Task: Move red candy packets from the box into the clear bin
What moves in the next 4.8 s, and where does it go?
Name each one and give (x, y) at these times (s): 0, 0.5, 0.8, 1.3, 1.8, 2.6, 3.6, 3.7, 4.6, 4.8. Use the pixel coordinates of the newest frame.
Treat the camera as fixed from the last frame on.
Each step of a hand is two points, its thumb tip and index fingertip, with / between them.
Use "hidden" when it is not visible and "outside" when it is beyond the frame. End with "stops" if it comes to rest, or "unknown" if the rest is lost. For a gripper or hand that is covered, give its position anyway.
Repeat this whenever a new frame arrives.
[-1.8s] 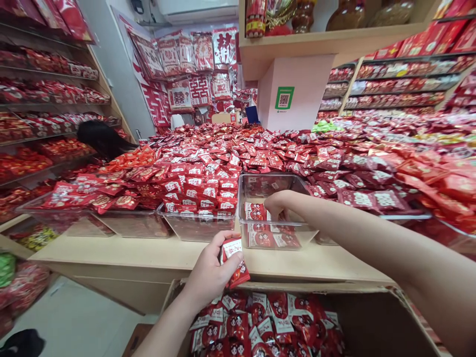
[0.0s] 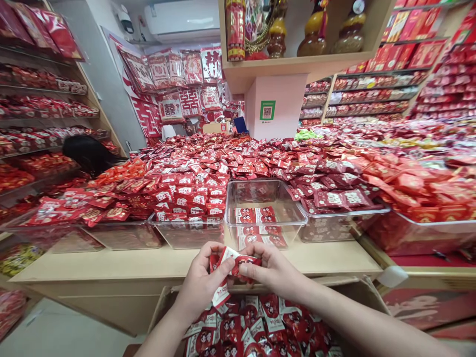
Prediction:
red and white candy packet: (238, 264) (248, 213) (243, 207) stops
red and white candy packet: (219, 286) (218, 280) (217, 281) (219, 282) (219, 283) (219, 284) (207, 274) (205, 268) (240, 262) (250, 271)
left hand: (232, 258)/(228, 259) (228, 251)/(225, 251) (228, 256)/(227, 257) (229, 256)/(228, 258) (229, 256)/(228, 258) (230, 255)/(229, 258) (202, 249)/(206, 240) (199, 246)/(199, 234) (252, 275)/(253, 255) (251, 280)/(254, 260)
right hand: (240, 267)/(243, 264) (254, 218)/(255, 207) (249, 204)/(244, 199) (244, 213)/(245, 211) (247, 212)/(247, 208) (243, 210)/(242, 205) (232, 208)/(235, 212) (229, 246)/(232, 247) (251, 266)/(250, 262) (252, 264)/(252, 262)

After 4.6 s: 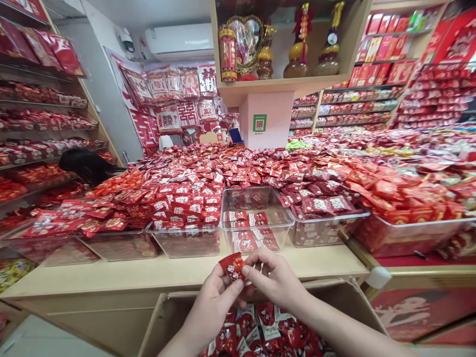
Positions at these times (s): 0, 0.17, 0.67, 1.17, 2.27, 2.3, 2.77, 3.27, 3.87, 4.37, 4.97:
red and white candy packet: (234, 268) (244, 276) (245, 240) hidden (239, 220) stops
red and white candy packet: hidden hidden hidden hidden hidden hidden hidden (262, 336) (247, 276) (255, 282) (251, 286)
left hand: (245, 279)/(247, 261) (244, 284)/(247, 266) (227, 266)/(228, 256) (234, 278)/(242, 278) (235, 277)/(243, 277) (236, 277)/(243, 277) (238, 278)/(243, 276) (234, 276)/(238, 259) (251, 283)/(241, 261) stops
right hand: (244, 270)/(244, 268) (245, 268)/(245, 267) (253, 232)/(256, 237) unknown

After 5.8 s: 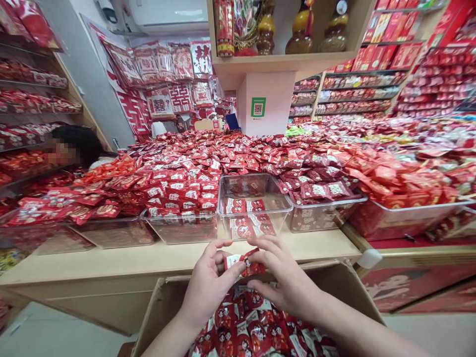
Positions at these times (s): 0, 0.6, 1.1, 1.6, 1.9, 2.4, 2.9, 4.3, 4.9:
red and white candy packet: (244, 264) (261, 209) (255, 205) (256, 207) (256, 208) (257, 208) (256, 208) (257, 202) (257, 202)
left hand: (242, 260)/(232, 243) (226, 249)/(225, 240) (224, 256)/(233, 253) (223, 258)/(233, 256) (224, 259)/(234, 257) (225, 260)/(234, 258) (225, 261)/(234, 260) (227, 264)/(236, 255) unknown
right hand: (254, 281)/(250, 262) (265, 217)/(267, 215) (255, 199)/(253, 197) (254, 200)/(254, 202) stops

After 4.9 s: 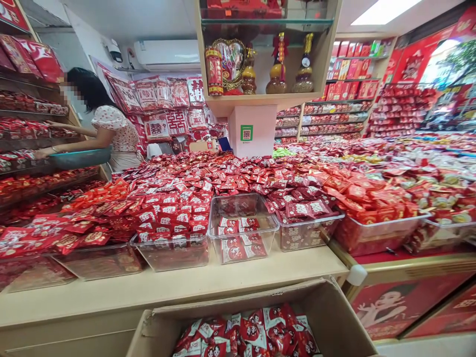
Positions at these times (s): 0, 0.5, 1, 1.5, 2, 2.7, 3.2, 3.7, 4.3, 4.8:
red and white candy packet: hidden (246, 335) (238, 310) (241, 308) (239, 308) (238, 306) (241, 314) (232, 296) (240, 309) (243, 309)
red and white candy packet: hidden hidden (249, 341) (252, 342) (253, 338) (254, 334) (255, 328) (256, 303) (249, 328) (250, 331)

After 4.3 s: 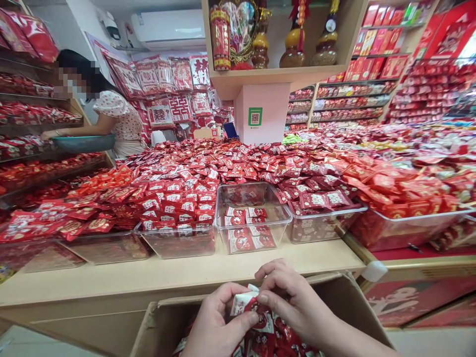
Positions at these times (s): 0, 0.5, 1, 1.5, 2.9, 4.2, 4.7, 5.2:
red and white candy packet: (251, 305) (255, 306) (254, 297) (259, 282) (254, 216) stops
red and white candy packet: (260, 324) (262, 330) (258, 325) (256, 307) (244, 282) (243, 281) (231, 288) (229, 275)
left hand: (260, 314)/(255, 299) (262, 320)/(259, 298) (257, 305)/(255, 292) (249, 301)/(248, 284) (235, 278)/(234, 270) (233, 279)/(228, 259) (228, 274)/(230, 258) (233, 279)/(221, 251)
right hand: (261, 296)/(265, 302) (263, 287)/(268, 300) (262, 322)/(257, 290) (269, 290)/(261, 272) (259, 224)/(255, 218) (243, 285)/(241, 289) (241, 290)/(230, 271) (240, 284)/(245, 264)

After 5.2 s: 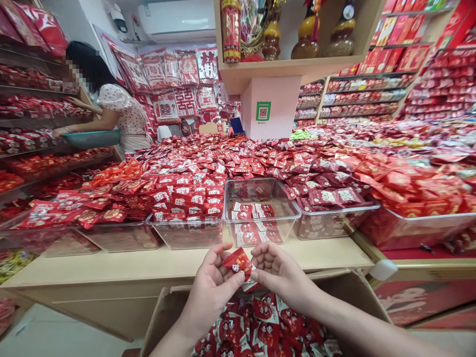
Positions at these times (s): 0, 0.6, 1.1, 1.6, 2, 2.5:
red and white candy packet: (239, 266) (263, 195) (240, 212) stops
left hand: (243, 269)/(230, 242) (226, 253)/(224, 242) (227, 261)/(229, 251) (230, 261)/(232, 255) (230, 261)/(232, 255) (236, 271)/(239, 267)
right hand: (251, 274)/(254, 256) (267, 194)/(267, 189) (254, 221)/(248, 222) (252, 219)/(249, 219) (246, 194)/(247, 197) outside/(249, 309)

